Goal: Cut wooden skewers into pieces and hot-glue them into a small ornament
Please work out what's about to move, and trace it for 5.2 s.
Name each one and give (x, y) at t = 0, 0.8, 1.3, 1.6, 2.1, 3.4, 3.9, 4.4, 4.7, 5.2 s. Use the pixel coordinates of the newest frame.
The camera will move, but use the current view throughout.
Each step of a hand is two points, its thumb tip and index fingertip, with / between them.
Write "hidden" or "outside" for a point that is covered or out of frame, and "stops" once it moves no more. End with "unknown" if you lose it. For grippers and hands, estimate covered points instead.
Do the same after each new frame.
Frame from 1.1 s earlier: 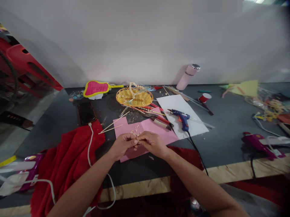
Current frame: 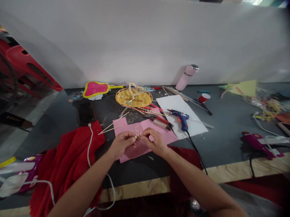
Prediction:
right hand: (142, 137)/(142, 137) (144, 135)/(143, 138) (141, 140)/(138, 133) (139, 142)/(135, 139) (139, 143)/(135, 141) (140, 141)/(135, 138) (139, 141)/(135, 140) (140, 140)/(134, 133) (167, 123)/(162, 117) (182, 119)/(186, 125)

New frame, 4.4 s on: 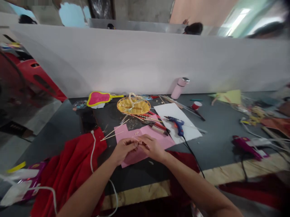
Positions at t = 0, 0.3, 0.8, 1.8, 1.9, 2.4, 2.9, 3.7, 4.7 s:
blue hot glue gun: (177, 122) (177, 122) (178, 122) (157, 127) (154, 129) (151, 131) (151, 131) (150, 131) (158, 126)
small wooden skewer ornament: (138, 142) (138, 143) (137, 143) (132, 136) stops
left hand: (138, 144)/(139, 144) (138, 144)/(139, 144) (137, 143)/(137, 142) (132, 137)/(133, 138) stops
right hand: (141, 145)/(136, 138) (164, 128)/(160, 123) (178, 126)/(182, 130) (159, 131)/(154, 133) (158, 133)/(153, 138) (156, 136)/(151, 144) (155, 138)/(152, 145) (155, 138)/(152, 146) (164, 128)/(158, 136)

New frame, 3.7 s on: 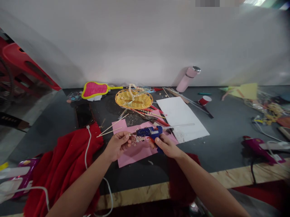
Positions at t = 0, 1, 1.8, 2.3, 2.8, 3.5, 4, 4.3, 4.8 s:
blue hot glue gun: (151, 132) (160, 127) (178, 117) stops
small wooden skewer ornament: (130, 134) (130, 135) (129, 134) (129, 134) (137, 140) (137, 142) stops
left hand: (130, 136)/(130, 136) (130, 136)/(131, 135) (128, 135)/(129, 135) (128, 135)/(130, 136) (136, 142)/(136, 140) (137, 143)/(138, 142) (137, 145)/(138, 143) (137, 144)/(138, 144) (137, 144)/(137, 147)
right hand: (156, 139)/(153, 146) (168, 127)/(160, 135) (181, 121)/(182, 123) (146, 139)/(144, 139) (142, 142)/(139, 141) (142, 143)/(138, 142) (141, 144)/(137, 144) (141, 144)/(138, 144) (139, 147)/(134, 143)

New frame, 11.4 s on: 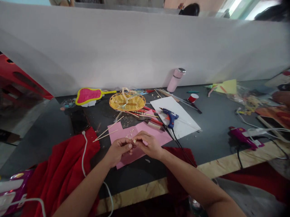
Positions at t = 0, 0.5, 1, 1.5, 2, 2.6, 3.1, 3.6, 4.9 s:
left hand: (133, 145)/(134, 144) (131, 143)/(133, 144) (130, 140)/(131, 141) (131, 141)/(129, 142) (132, 144)/(132, 144) (131, 144)/(131, 141) (133, 144)/(133, 144) (129, 140)/(130, 141) (128, 140)/(129, 142)
right hand: (136, 142)/(132, 141) (137, 141)/(134, 138) (137, 141)/(134, 139) (136, 141)/(133, 138) (136, 143)/(132, 140) (136, 143)/(132, 140) (135, 144)/(129, 141) (138, 139)/(133, 134) (171, 118)/(176, 120)

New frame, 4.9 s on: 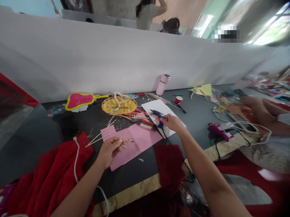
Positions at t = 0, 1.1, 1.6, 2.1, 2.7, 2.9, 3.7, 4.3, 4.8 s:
blue hot glue gun: (160, 116) (162, 109) (143, 125) (136, 132) (136, 132) (136, 132) (138, 129) (165, 115) (165, 117)
small wooden skewer ornament: (123, 140) (120, 139) (117, 136) stops
left hand: (122, 141)/(122, 143) (120, 140)/(121, 142) (116, 136)/(117, 137) stops
right hand: (161, 119)/(165, 120) (162, 115)/(159, 113) (144, 134)/(138, 134) (139, 137)/(137, 145) (139, 138)/(137, 145) (139, 138)/(138, 145) (141, 133)/(136, 141) (165, 113)/(163, 117) (167, 118)/(171, 122)

